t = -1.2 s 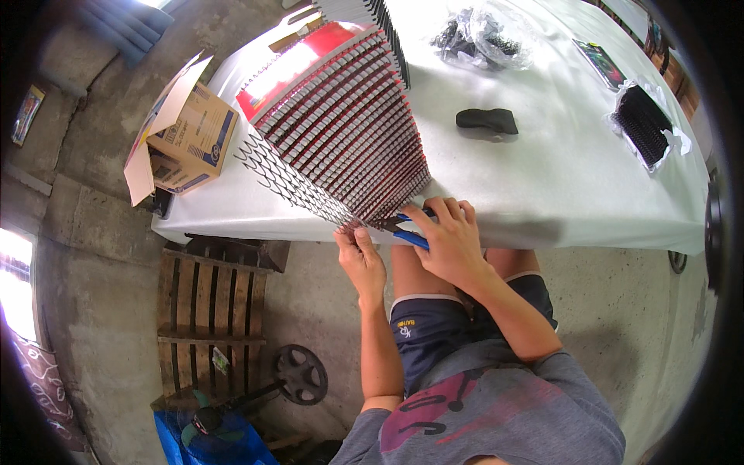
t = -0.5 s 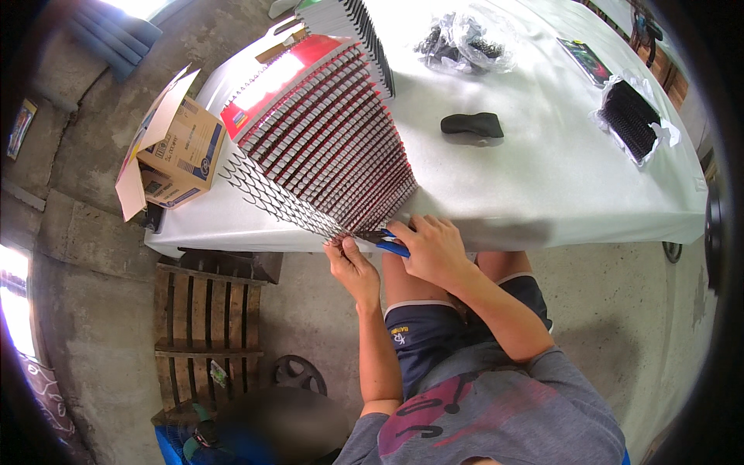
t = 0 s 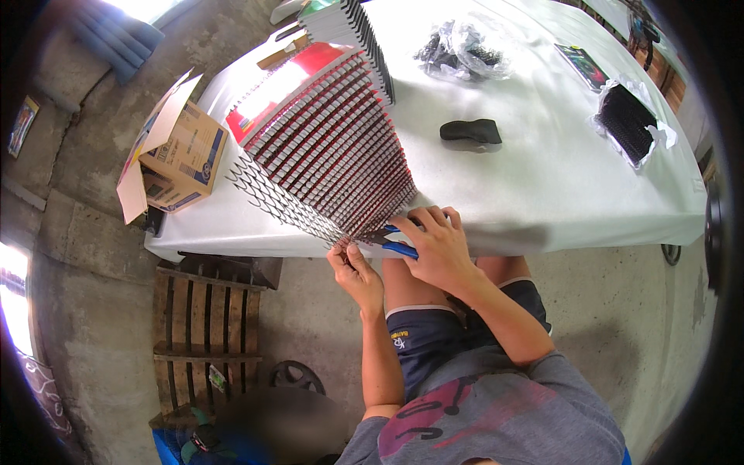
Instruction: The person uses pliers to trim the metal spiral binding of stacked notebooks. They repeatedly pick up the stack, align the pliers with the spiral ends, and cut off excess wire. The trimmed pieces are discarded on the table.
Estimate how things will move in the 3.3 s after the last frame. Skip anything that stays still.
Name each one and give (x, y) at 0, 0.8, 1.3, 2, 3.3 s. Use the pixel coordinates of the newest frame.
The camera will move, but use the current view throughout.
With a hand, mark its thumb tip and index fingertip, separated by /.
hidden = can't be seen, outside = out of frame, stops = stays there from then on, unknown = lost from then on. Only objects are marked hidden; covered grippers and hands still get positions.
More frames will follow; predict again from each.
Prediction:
blue-handled pliers: (388, 239) (363, 240) (362, 239) (362, 238) (384, 236)
bunch of black wire offcuts: hidden (335, 258) (333, 261) (321, 278) hidden
left hand: (348, 246)/(347, 242) (336, 247)/(331, 240) (337, 249)/(326, 246) (306, 255)/(308, 242) (334, 239)/(342, 245)
right hand: (406, 250)/(395, 221) (385, 258)/(379, 234) (385, 258)/(376, 237) (383, 257)/(376, 231) (403, 252)/(395, 221)

